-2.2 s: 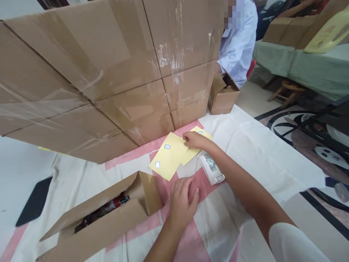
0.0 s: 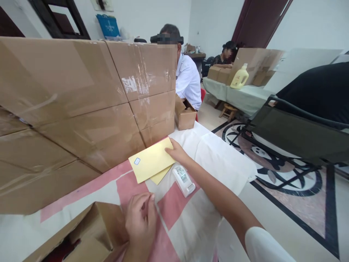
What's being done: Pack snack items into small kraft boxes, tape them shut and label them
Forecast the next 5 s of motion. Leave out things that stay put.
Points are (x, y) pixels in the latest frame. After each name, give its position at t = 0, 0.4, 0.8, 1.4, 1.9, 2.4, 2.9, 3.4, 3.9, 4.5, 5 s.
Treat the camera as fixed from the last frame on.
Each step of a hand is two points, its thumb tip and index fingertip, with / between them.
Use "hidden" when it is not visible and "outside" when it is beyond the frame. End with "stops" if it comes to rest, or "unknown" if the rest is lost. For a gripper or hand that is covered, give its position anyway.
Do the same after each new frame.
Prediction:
small kraft box with red snack: (82, 239) (82, 239) (82, 239) outside outside outside outside outside outside outside outside
small blue-edged white label: (150, 192) (152, 196) (153, 189) (120, 216) outside hidden hidden hidden hidden (120, 201) (111, 218)
left hand: (151, 196)/(152, 197) (148, 199)/(148, 196) (148, 229)/(146, 234) outside outside outside outside outside outside outside outside
right hand: (165, 149)/(162, 141) (153, 203)/(148, 200) (155, 191)/(158, 196) (118, 218)/(111, 206) outside outside outside outside outside (120, 204)/(111, 208) (115, 215)/(109, 220)

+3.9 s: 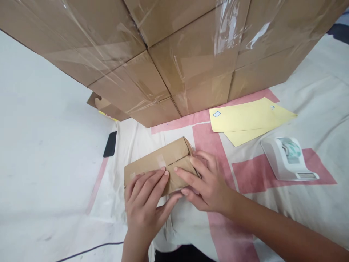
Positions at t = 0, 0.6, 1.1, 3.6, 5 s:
small kraft box with red snack: (161, 167) (164, 169) (167, 165) outside hidden
small blue-edged white label: hidden (205, 146) (194, 153) hidden hidden
left hand: (175, 187)/(169, 175) (170, 184)/(168, 176) (168, 183)/(165, 175) unknown
right hand: (183, 189)/(175, 171) (210, 149)/(203, 149) (199, 155)/(194, 156) unknown

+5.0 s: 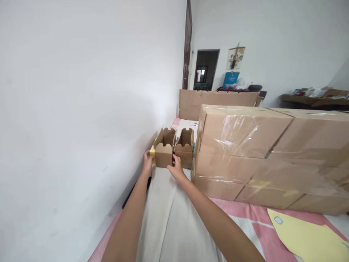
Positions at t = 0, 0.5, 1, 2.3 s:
small kraft box for yellow snack: (165, 148) outside outside outside
yellow snack carton: (153, 151) (188, 185) outside outside

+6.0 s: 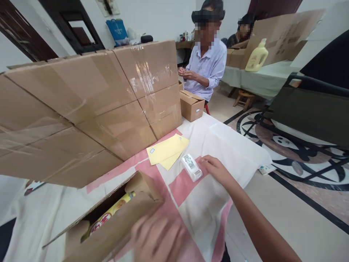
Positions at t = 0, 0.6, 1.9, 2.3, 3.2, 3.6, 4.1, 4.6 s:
small kraft box for yellow snack: (112, 218) (112, 218) (112, 218) (112, 218) (117, 216) (116, 215) (115, 210) (113, 212)
strip of clear tape: hidden hidden (199, 175) (202, 186) outside (69, 241) (62, 251) (85, 227)
left hand: (169, 225)/(176, 214) (202, 173)/(188, 152) (200, 174)/(190, 153) (198, 174)/(190, 156) outside (78, 226)/(80, 239) (72, 240)/(68, 251) (92, 222)/(91, 225)
right hand: (201, 160)/(199, 165) (193, 167)/(199, 170) (198, 175)/(208, 183) (205, 179)/(212, 190) (121, 193)/(113, 200) (129, 192)/(120, 200) stops

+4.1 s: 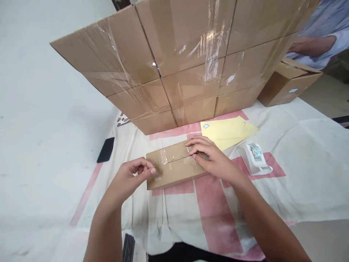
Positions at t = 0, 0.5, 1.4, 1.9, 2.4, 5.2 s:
yellow label backing sheet: (222, 130) (222, 130) (222, 130) (222, 130) (220, 133) (217, 147)
small kraft box for yellow snack: (176, 163) (175, 163) (175, 161) (176, 161) (192, 158) (192, 158)
small blue-edged white label: (206, 126) (206, 126) (206, 126) (206, 126) (206, 126) (193, 165)
strip of clear tape: (157, 173) (169, 165) (167, 154) (170, 157) (170, 157) hidden
left hand: (155, 169)/(151, 173) (166, 164)/(163, 165) (166, 154)/(164, 146) (159, 150)/(152, 142) (262, 175)/(273, 174) (207, 164)/(211, 157)
right hand: (196, 155)/(189, 158) (196, 155)/(190, 158) (196, 155)/(190, 157) (232, 127)/(228, 125) (238, 132)/(244, 122) (220, 157)/(211, 144)

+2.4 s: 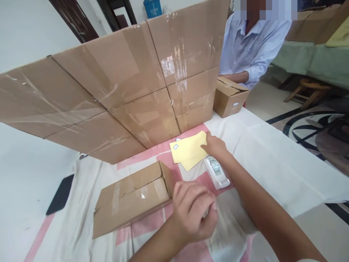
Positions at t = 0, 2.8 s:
yellow label backing sheet: (189, 148) (177, 169)
small blue-edged white label: (176, 146) (160, 192)
left hand: (207, 198)/(212, 198) (159, 196)/(161, 188)
right hand: (202, 145)/(206, 134) (166, 188)/(162, 171)

